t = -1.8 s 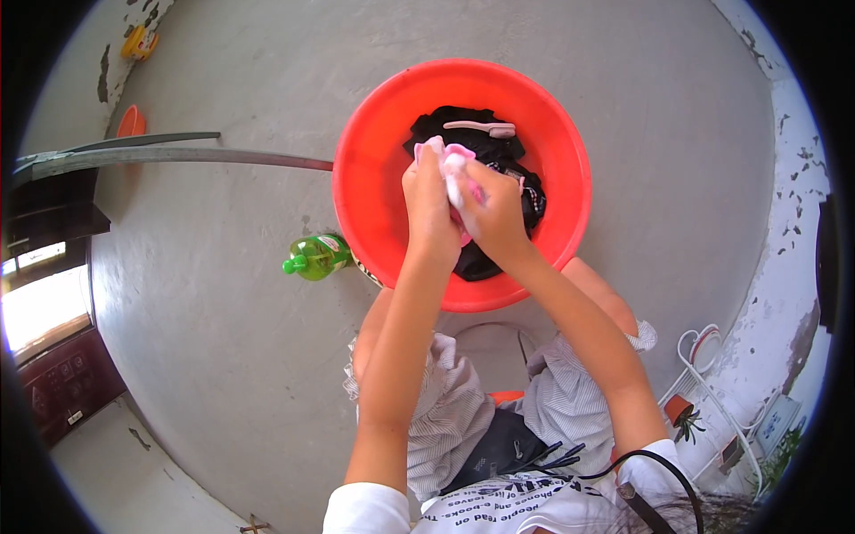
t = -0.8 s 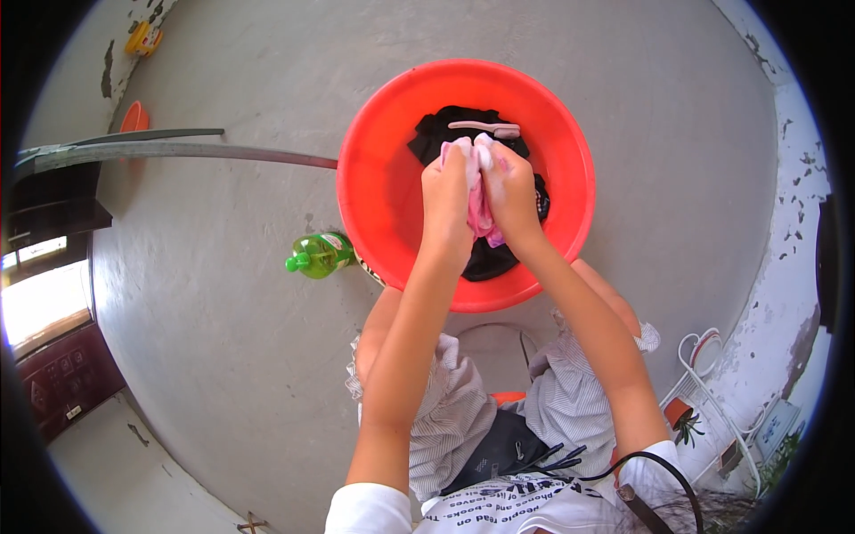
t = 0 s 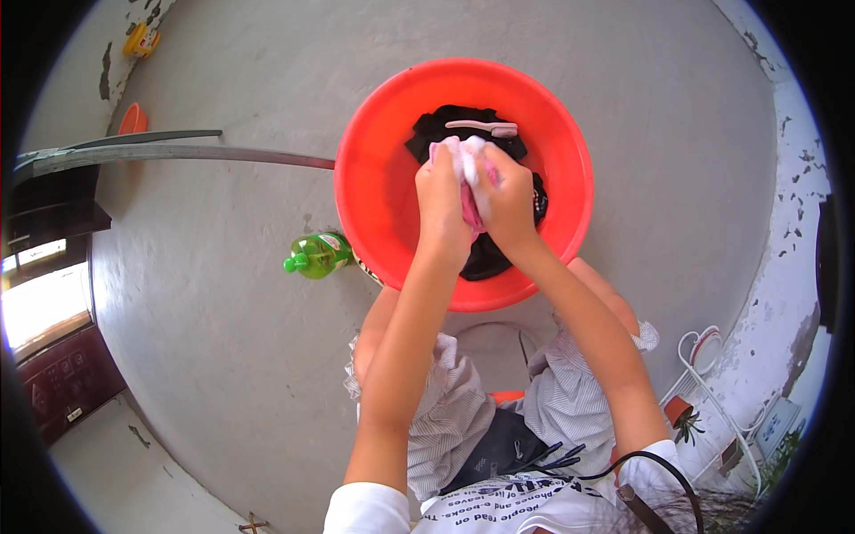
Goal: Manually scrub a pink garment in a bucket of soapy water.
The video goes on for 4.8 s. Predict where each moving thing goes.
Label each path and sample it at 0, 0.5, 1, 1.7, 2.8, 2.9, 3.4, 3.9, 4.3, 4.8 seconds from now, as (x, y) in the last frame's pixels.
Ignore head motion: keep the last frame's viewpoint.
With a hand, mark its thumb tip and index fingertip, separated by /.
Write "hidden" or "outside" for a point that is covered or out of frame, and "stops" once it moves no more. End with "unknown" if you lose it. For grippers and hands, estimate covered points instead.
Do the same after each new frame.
pink garment: (468, 186) (471, 188) (448, 176) (442, 175) (468, 186) (471, 188) (456, 181) (449, 174) (466, 188) (449, 178)
left hand: (447, 137)/(472, 149) (451, 149)/(473, 151) (425, 137)/(438, 143) (416, 137)/(433, 146) (446, 147)/(464, 149) (449, 146)/(466, 148) (441, 140)/(463, 146) (423, 138)/(441, 144) (446, 150)/(464, 151) (419, 142)/(439, 155)
right hand: (469, 155)/(471, 165) (474, 151)/(471, 158) (443, 195)/(444, 191) (435, 196)/(445, 192) (470, 147)/(466, 159) (471, 147)/(469, 159) (452, 172)/(457, 175) (439, 190)/(447, 187) (468, 148)/(467, 155) (444, 182)/(449, 183)

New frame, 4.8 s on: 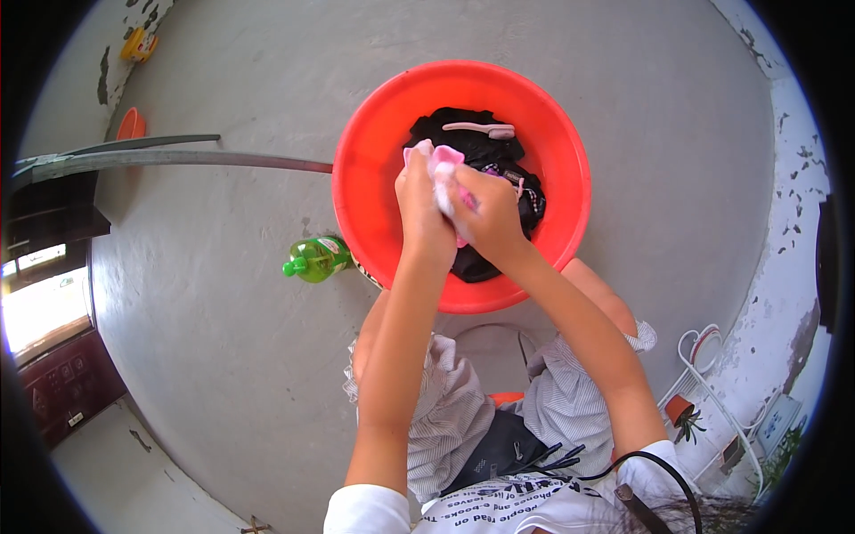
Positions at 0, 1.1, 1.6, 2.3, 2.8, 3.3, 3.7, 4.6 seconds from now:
pink garment: (446, 180) (461, 190) (465, 190) (462, 189) (441, 178) (460, 190) (447, 183) (461, 191)
left hand: (416, 145)/(436, 157) (442, 145)/(464, 153) (441, 150)/(463, 155) (441, 152)/(464, 154) (411, 147)/(433, 154) (436, 144)/(461, 152) (424, 145)/(443, 157) (436, 150)/(461, 161)
right hand: (441, 185)/(446, 185) (464, 158)/(461, 165) (468, 153)/(461, 157) (463, 154)/(460, 164) (436, 197)/(441, 197) (466, 155)/(464, 164) (446, 178)/(449, 182) (460, 156)/(460, 164)

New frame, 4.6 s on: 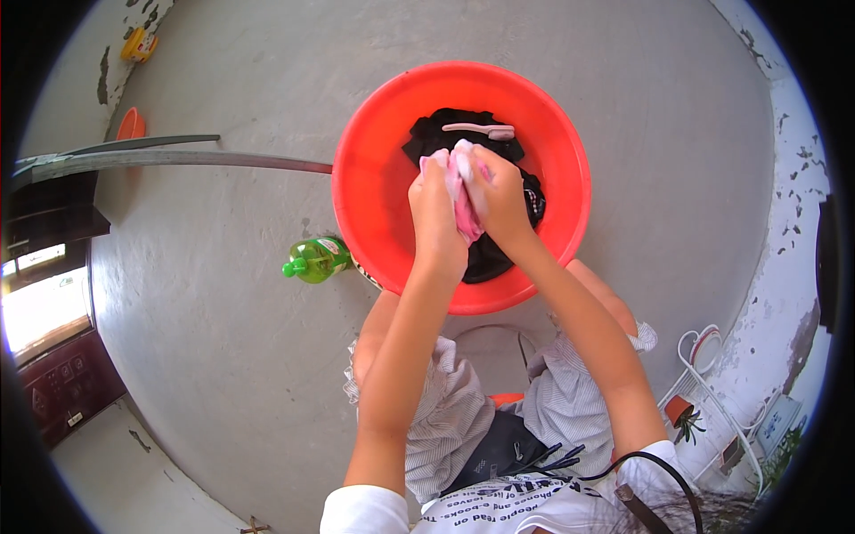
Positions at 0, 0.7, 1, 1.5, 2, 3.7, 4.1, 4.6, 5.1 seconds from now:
pink garment: (461, 192) (459, 191) (450, 189) (468, 192) (444, 180) (465, 193) (499, 180) (480, 157) (478, 175)
left hand: (436, 152)/(461, 163) (439, 152)/(459, 157) (429, 146)/(447, 151) (448, 156)/(467, 160) (422, 147)/(438, 163) (418, 131)/(440, 156) (503, 158)/(504, 167) (436, 122)/(455, 144) (462, 141)/(490, 169)
right hand: (459, 157)/(460, 166) (460, 159)/(458, 167) (453, 171)/(456, 178) (467, 152)/(465, 163) (437, 203)/(441, 200) (466, 170)/(454, 174) (561, 131)/(539, 136) (553, 114)/(540, 127) (473, 154)/(477, 155)

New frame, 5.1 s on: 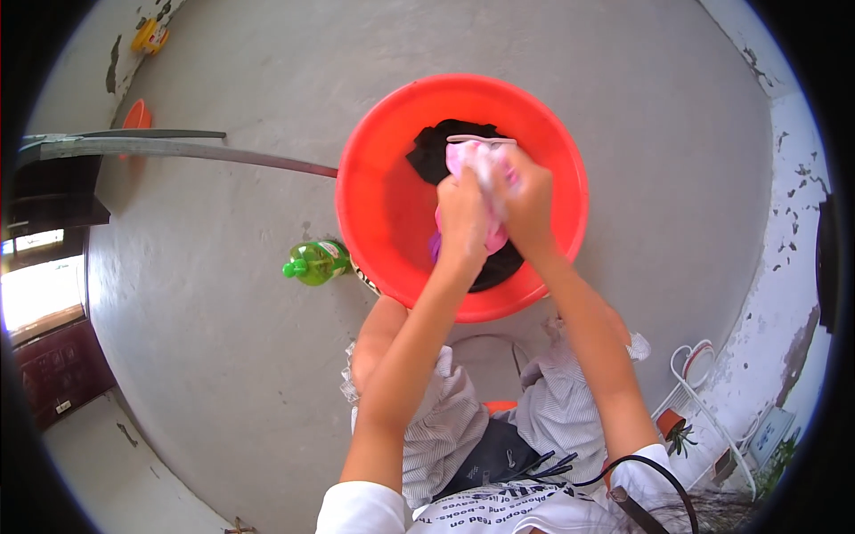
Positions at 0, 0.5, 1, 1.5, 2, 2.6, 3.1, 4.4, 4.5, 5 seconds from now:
pink garment: (482, 184) (456, 186) (466, 200) (486, 197) (463, 194) (456, 190) (445, 193) (455, 186) (447, 188) (479, 198)
left hand: (468, 151)/(493, 179) (445, 145)/(460, 162) (448, 148)/(461, 164) (465, 159)/(483, 164) (445, 145)/(460, 159) (445, 147)/(457, 162) (429, 138)/(441, 152) (439, 137)/(448, 149) (432, 143)/(439, 156) (464, 157)/(476, 165)
right hand: (478, 163)/(483, 165) (444, 219)/(455, 214) (469, 182)/(472, 186) (485, 154)/(483, 164) (462, 182)/(462, 180) (454, 196)/(454, 191) (448, 199)/(444, 195) (456, 199)/(457, 200) (449, 215)/(448, 211) (482, 160)/(480, 174)

